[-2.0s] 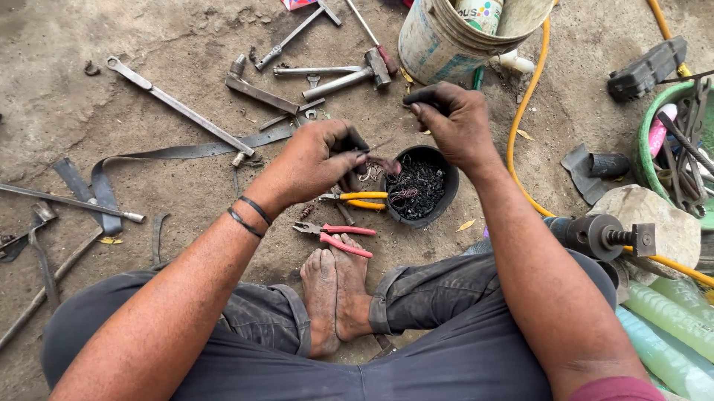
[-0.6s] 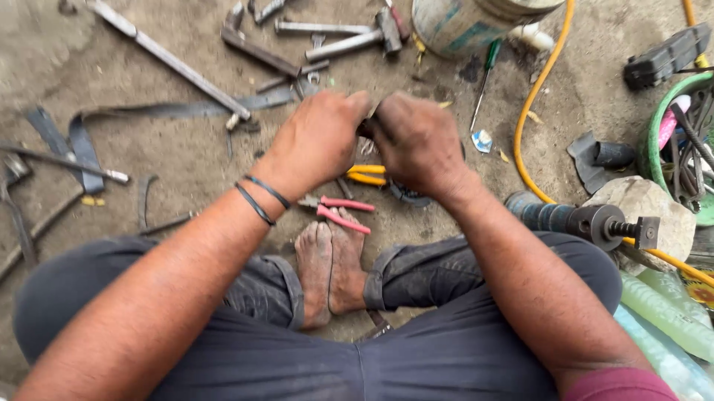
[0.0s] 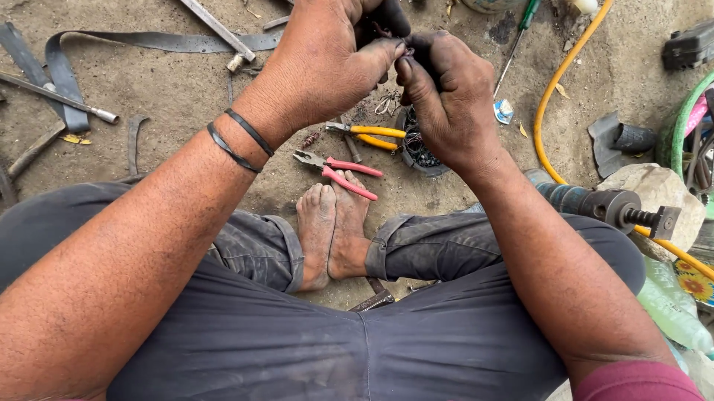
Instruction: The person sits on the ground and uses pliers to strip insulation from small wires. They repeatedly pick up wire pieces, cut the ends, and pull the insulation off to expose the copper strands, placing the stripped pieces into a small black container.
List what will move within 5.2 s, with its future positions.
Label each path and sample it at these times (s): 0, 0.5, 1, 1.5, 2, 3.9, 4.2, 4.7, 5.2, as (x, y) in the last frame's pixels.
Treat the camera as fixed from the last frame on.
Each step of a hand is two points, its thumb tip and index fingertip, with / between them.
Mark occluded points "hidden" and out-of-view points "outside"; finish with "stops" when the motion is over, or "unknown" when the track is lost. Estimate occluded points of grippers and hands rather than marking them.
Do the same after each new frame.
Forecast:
tangled reddish copper wire bundle: (404, 49) (358, 77) (285, 121) (294, 123) (303, 125) stops
thin copper wire with black insulation: hidden hidden hidden hidden (373, 89) (373, 89) (373, 89) (373, 89) (382, 34)
left hand: (399, 45)/(394, 34) (338, 65)/(340, 54) (270, 111)/(283, 107) (262, 110)/(268, 104) (268, 130)/(272, 128) (347, 66)/(345, 56) (348, 42)/(336, 36) (342, 50)/(335, 15) (336, 28)/outside
right hand: (401, 56)/(404, 56) (390, 81)/(395, 55) (429, 72)/(439, 51) (442, 58)/(455, 45) (438, 70)/(448, 47) (438, 64)/(449, 45) (433, 67)/(444, 41) (383, 117)/(384, 96) (426, 75)/(424, 67)

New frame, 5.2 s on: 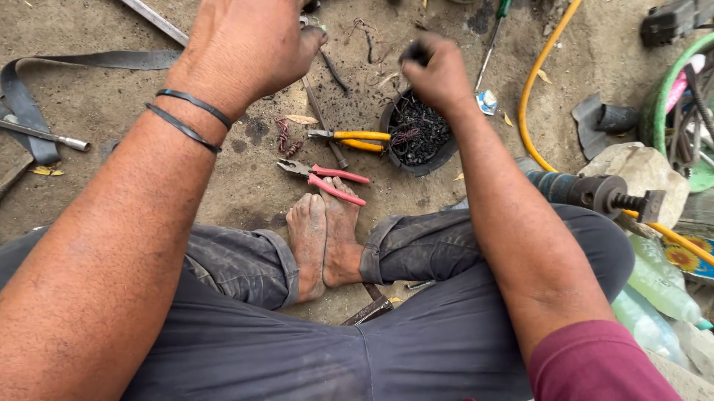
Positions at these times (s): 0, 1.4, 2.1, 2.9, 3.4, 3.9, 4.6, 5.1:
thin copper wire with black insulation: (364, 33) (399, 1) (404, 26) (390, 30) (367, 53) (367, 13) outside (374, 2)
left hand: (317, 35)/(299, 4) (325, 27)/(305, 4) (385, 45)/(388, 40) (352, 16)/(357, 15) (361, 39)/(366, 37) outside outside outside
right hand: (411, 71)/(408, 63) (429, 9)/(426, 4) (437, 52)/(448, 17) (460, 51)/(448, 34) (401, 88)/(404, 62) (415, 67)/(408, 72) (425, 40)/(422, 48) (457, 36)/(444, 41)

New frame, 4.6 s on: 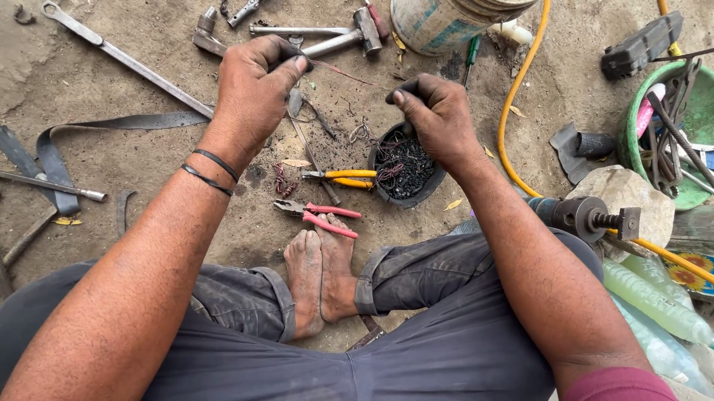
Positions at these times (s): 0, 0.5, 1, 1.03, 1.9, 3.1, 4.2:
thin copper wire with black insulation: (338, 70) (353, 72) (316, 51) (319, 52) (383, 73) (353, 124) (363, 117)
left hand: (300, 65)/(303, 73) (307, 61)/(316, 61) (192, 10)/(197, 7) (198, 13)/(202, 9) (337, 93)/(340, 104) (346, 125)/(353, 128) (344, 111)/(349, 107)
right hand: (394, 99)/(393, 105) (413, 95)/(404, 100) (429, 95)/(428, 105) (431, 97)/(431, 105) (443, 70)/(433, 69) (359, 130)/(374, 135) (370, 129)/(366, 121)

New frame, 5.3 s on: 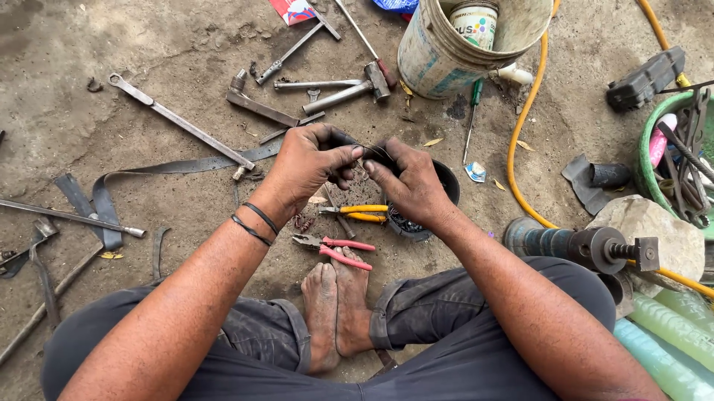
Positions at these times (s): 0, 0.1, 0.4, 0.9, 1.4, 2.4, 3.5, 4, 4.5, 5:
thin copper wire with black insulation: (370, 150) (370, 146) (362, 154) (362, 162) (370, 175) (365, 155) (380, 149) (378, 158) (375, 139) (373, 144)
left hand: (354, 151)/(354, 151) (353, 149)/(352, 148) (354, 149)/(354, 149) (359, 160)/(359, 160) (354, 172)/(358, 172) (360, 150)/(358, 152) (369, 145)/(372, 143) (375, 157)/(378, 155) (364, 137)/(366, 124) (367, 137)/(369, 134)
right hand: (370, 166)/(375, 150) (364, 176)/(368, 126) (360, 176)/(360, 135) (371, 172)/(373, 162) (374, 177)/(378, 173) (376, 161)/(375, 152) (395, 145)/(395, 146) (386, 147)/(385, 141) (375, 159)/(382, 141) (379, 148)/(383, 136)

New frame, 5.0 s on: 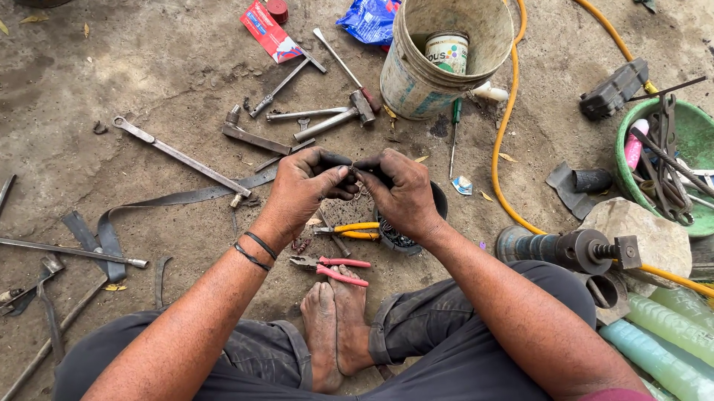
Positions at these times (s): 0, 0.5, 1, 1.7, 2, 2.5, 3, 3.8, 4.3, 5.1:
thin copper wire with black insulation: (351, 172) (353, 178) (354, 157) (347, 201) (359, 189) (311, 184) (350, 197) (319, 179) (341, 189) (340, 183)
left hand: (345, 166)/(348, 162) (349, 184)/(342, 184) (342, 161)/(337, 159) (340, 185)/(334, 180) (339, 203)/(342, 194) (303, 179)/(304, 178) (319, 196)/(323, 195) (315, 170)/(311, 167) (318, 194)/(323, 192) (327, 188)/(329, 182)
right hand: (358, 175)/(361, 164) (361, 178)/(363, 172) (374, 163)/(367, 162) (355, 232)/(353, 225) (356, 185)/(357, 179) (344, 198)/(343, 192) (347, 180)/(346, 178) (342, 207)/(342, 201) (345, 189)/(348, 184) (344, 184)/(354, 181)

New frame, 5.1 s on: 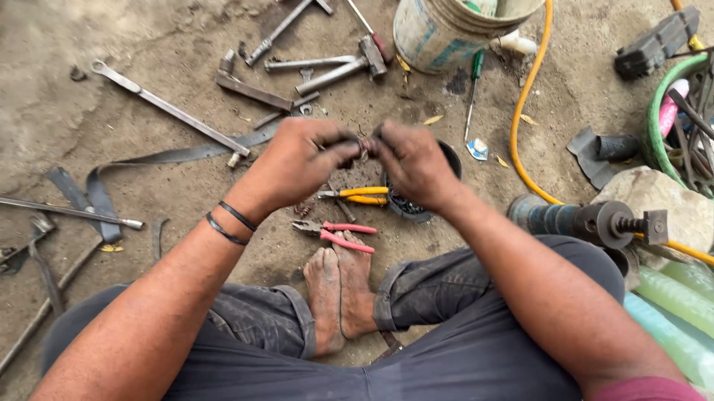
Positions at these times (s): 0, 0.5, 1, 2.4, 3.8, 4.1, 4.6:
left hand: (353, 154)/(354, 147) (355, 159)/(356, 151) (346, 153)/(340, 142) (352, 143)/(347, 137) (321, 106)/(327, 117) (312, 105)/(309, 100) (345, 173)/(346, 166)
right hand: (370, 149)/(382, 146) (393, 127)/(386, 110) (367, 156)/(361, 134) (367, 142)/(365, 126) (337, 236)/(329, 220) (344, 222)/(345, 215) (386, 137)/(381, 127)

